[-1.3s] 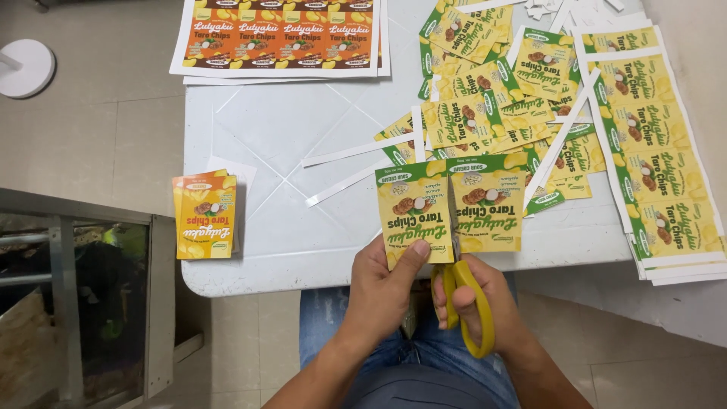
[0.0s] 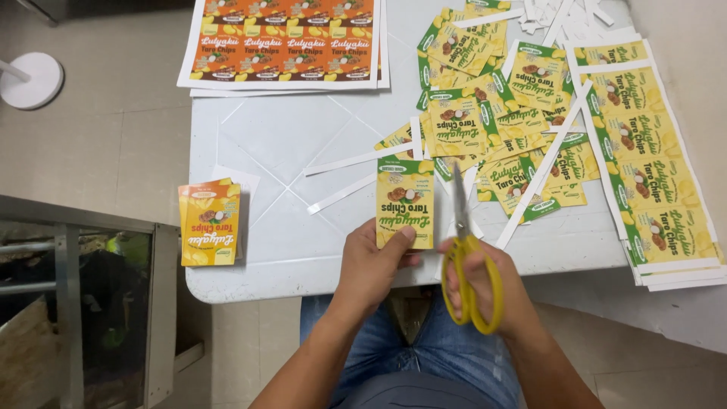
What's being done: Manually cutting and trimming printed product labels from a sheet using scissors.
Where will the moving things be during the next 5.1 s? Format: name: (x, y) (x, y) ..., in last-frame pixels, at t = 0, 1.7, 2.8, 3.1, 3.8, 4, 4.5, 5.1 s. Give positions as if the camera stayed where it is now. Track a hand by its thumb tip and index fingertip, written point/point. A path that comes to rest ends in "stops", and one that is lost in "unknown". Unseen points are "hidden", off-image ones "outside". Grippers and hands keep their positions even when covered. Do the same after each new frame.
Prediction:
yellow-handled scissors: (467, 252) (536, 343) (557, 358) (616, 315) (508, 279) (507, 285) (498, 307) (496, 294)
strip of yellow-green labels: (647, 168) (647, 168) (621, 157) (482, 230) (423, 238) (395, 216) (314, 205) (317, 217)
yellow-green taro chips label: (406, 204) (521, 112) stops
left hand: (412, 227)/(410, 228) (658, 186)/(658, 190) (634, 173)/(634, 178) (470, 238)/(483, 227) (432, 279)/(443, 272) (401, 246)/(423, 256) (331, 244)/(344, 244) (335, 257)/(347, 255)
right hand: (469, 249)/(436, 259) (558, 355)/(510, 345) (579, 372)/(528, 353) (611, 341)/(580, 299) (471, 251)/(480, 266) (473, 271)/(479, 255) (515, 335)/(458, 290) (512, 320)/(458, 279)

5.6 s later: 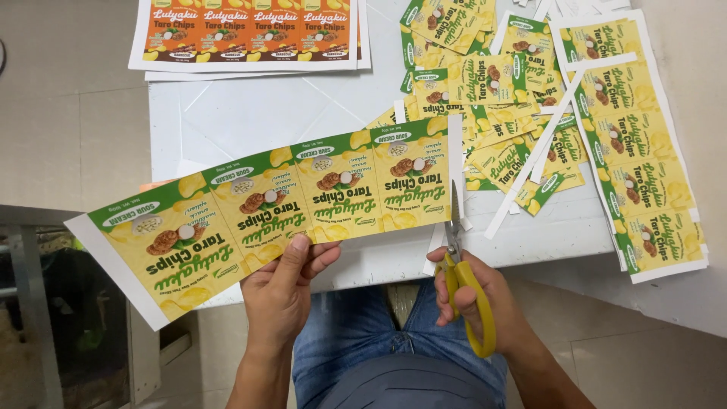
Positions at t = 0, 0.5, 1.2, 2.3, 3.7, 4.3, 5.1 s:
yellow-handled scissors: (460, 270) (458, 269) (457, 267) (457, 269) (461, 276) (459, 272) (465, 253)
strip of yellow-green labels: (282, 202) (281, 201) (283, 201) (293, 222) (297, 237) (297, 237) (288, 230)
thin white paper trimming: (456, 168) (451, 166) (448, 164) (454, 188) (460, 198) (458, 196) (441, 76)
left hand: (300, 244)/(310, 240) (299, 244)/(312, 241) (301, 242)/(315, 247) (306, 259)/(320, 258) (308, 270)/(323, 275) (308, 271)/(324, 274) (301, 265)/(319, 269)
right hand: (464, 296)/(427, 259) (455, 295)/(429, 263) (448, 291)/(428, 264) (448, 290)/(425, 260) (454, 286)/(431, 262) (452, 284)/(428, 263) (470, 268)/(436, 256)

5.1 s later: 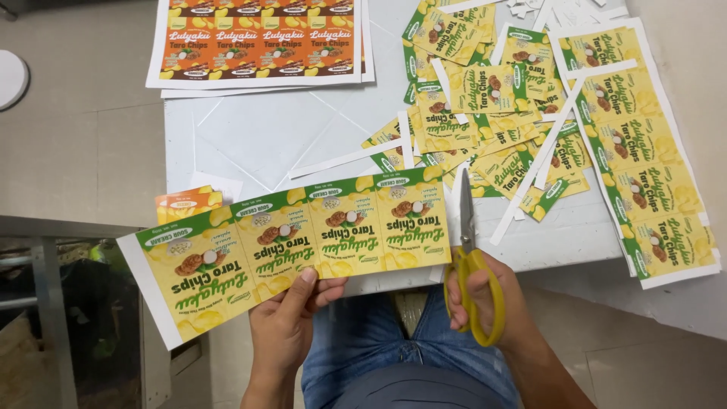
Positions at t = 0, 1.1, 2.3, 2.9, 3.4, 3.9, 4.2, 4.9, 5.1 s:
yellow-handled scissors: (473, 261) (435, 287) stops
strip of yellow-green labels: (298, 241) (329, 211) (327, 214) (326, 214) (326, 213) (338, 222) (338, 221) (339, 223) (343, 226)
left hand: (310, 274)/(328, 279) (344, 250)/(363, 252) (345, 252)/(362, 255) (346, 252)/(365, 258) (346, 253)/(365, 259) (352, 256)/(371, 266) (352, 256)/(373, 264) (351, 259)/(371, 267) (353, 261)/(376, 270)
right hand: (477, 276)/(444, 265) (443, 315)/(404, 281) (437, 312)/(403, 281) (430, 310)/(407, 283) (430, 310)/(408, 283) (436, 308)/(409, 281) (432, 309)/(411, 281) (444, 311)/(405, 280) (443, 309)/(406, 279)

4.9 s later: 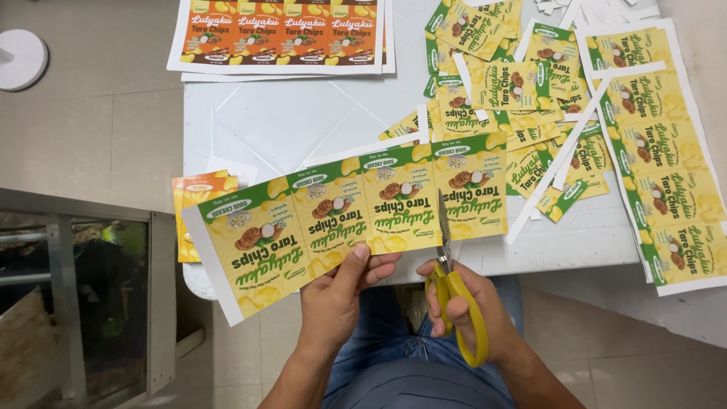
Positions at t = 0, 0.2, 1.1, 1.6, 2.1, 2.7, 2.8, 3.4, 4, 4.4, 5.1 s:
yellow-handled scissors: (450, 279) (451, 279) (457, 280) (461, 280) (457, 277) (492, 242) (489, 248) (435, 286) stops
strip of yellow-green labels: (354, 212) (358, 216) (364, 233) (361, 242) (338, 243) (368, 231) (345, 209) (367, 199) stops
yellow-green taro chips label: hidden hidden (481, 206) (478, 210) (474, 207) (472, 105) stops
left hand: (364, 249)/(383, 258) (367, 252)/(389, 262) (374, 265)/(400, 271) (377, 273)/(399, 277) (375, 270)/(398, 273) (366, 259)/(364, 247) (349, 232)/(362, 251) (373, 227)/(398, 240) stops
right hand: (458, 305)/(417, 273) (456, 303)/(418, 272) (450, 297)/(429, 275) (457, 293)/(433, 281) (442, 284)/(429, 272) (449, 264)/(461, 238) (479, 271)/(459, 245) (438, 312)/(403, 279) stops

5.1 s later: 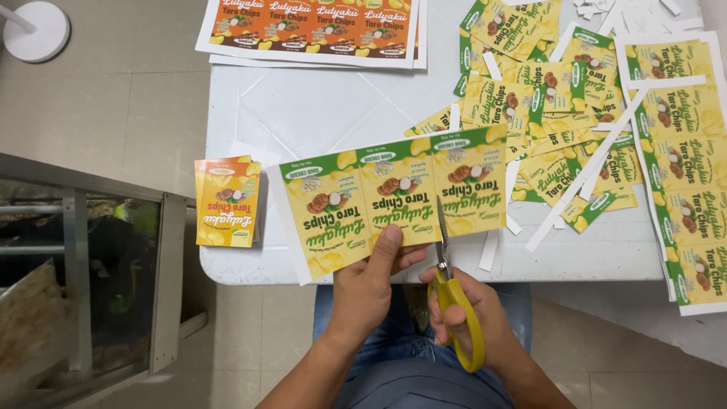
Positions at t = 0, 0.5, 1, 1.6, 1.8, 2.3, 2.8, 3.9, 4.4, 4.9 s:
yellow-handled scissors: (450, 285) (454, 286) (453, 286) (461, 281) (461, 281) (463, 281) (462, 276) (496, 278) (451, 292) (450, 290)
strip of yellow-green labels: (390, 199) (401, 213) (401, 213) (409, 224) (408, 224) (397, 234) (378, 238) (391, 201) (431, 191) (430, 189)
yellow-green taro chips label: hidden hidden hidden (489, 211) (488, 211) (484, 215) (477, 212) (508, 39) stops
left hand: (398, 227)/(418, 242) (404, 243)/(428, 254) (406, 243)/(428, 257) (410, 255)/(433, 266) (409, 255)/(431, 261) (410, 263)/(434, 277) (408, 264)/(428, 268) (373, 226)/(373, 229) (412, 221)/(416, 228) (413, 219)/(415, 237)
right hand: (451, 311)/(420, 282) (453, 310)/(421, 278) (445, 307)/(422, 278) (459, 305)/(426, 280) (456, 306)/(427, 280) (461, 304)/(431, 287) (458, 295)/(433, 286) (502, 318)/(456, 270) (454, 317)/(419, 281) (453, 315)/(420, 283)

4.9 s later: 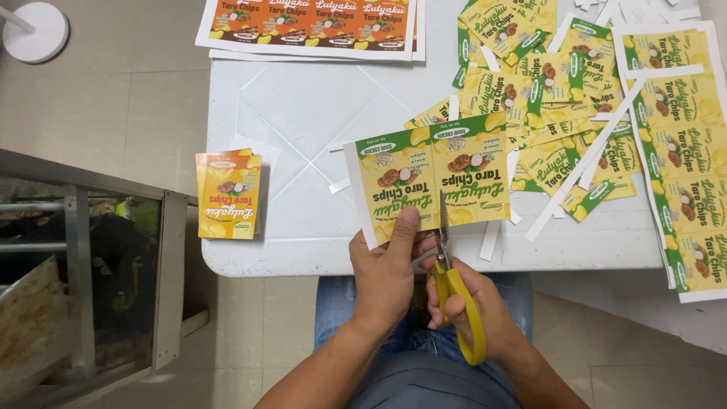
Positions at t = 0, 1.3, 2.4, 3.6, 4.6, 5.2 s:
yellow-handled scissors: (450, 278) (448, 279) (456, 280) (459, 276) (463, 280) (465, 282)
strip of yellow-green labels: (429, 177) (426, 179) (436, 194) (438, 209) (416, 223) (416, 227)
left hand: (412, 207)/(415, 225) (410, 211)/(415, 221) (395, 223)/(405, 212) (402, 232)/(413, 223) (407, 242)/(416, 234) (408, 246)/(420, 238)
right hand: (453, 301)/(420, 273) (436, 302)/(420, 276) (460, 301)/(426, 272) (459, 296)/(426, 271) (463, 298)/(443, 303) (458, 297)/(444, 297)

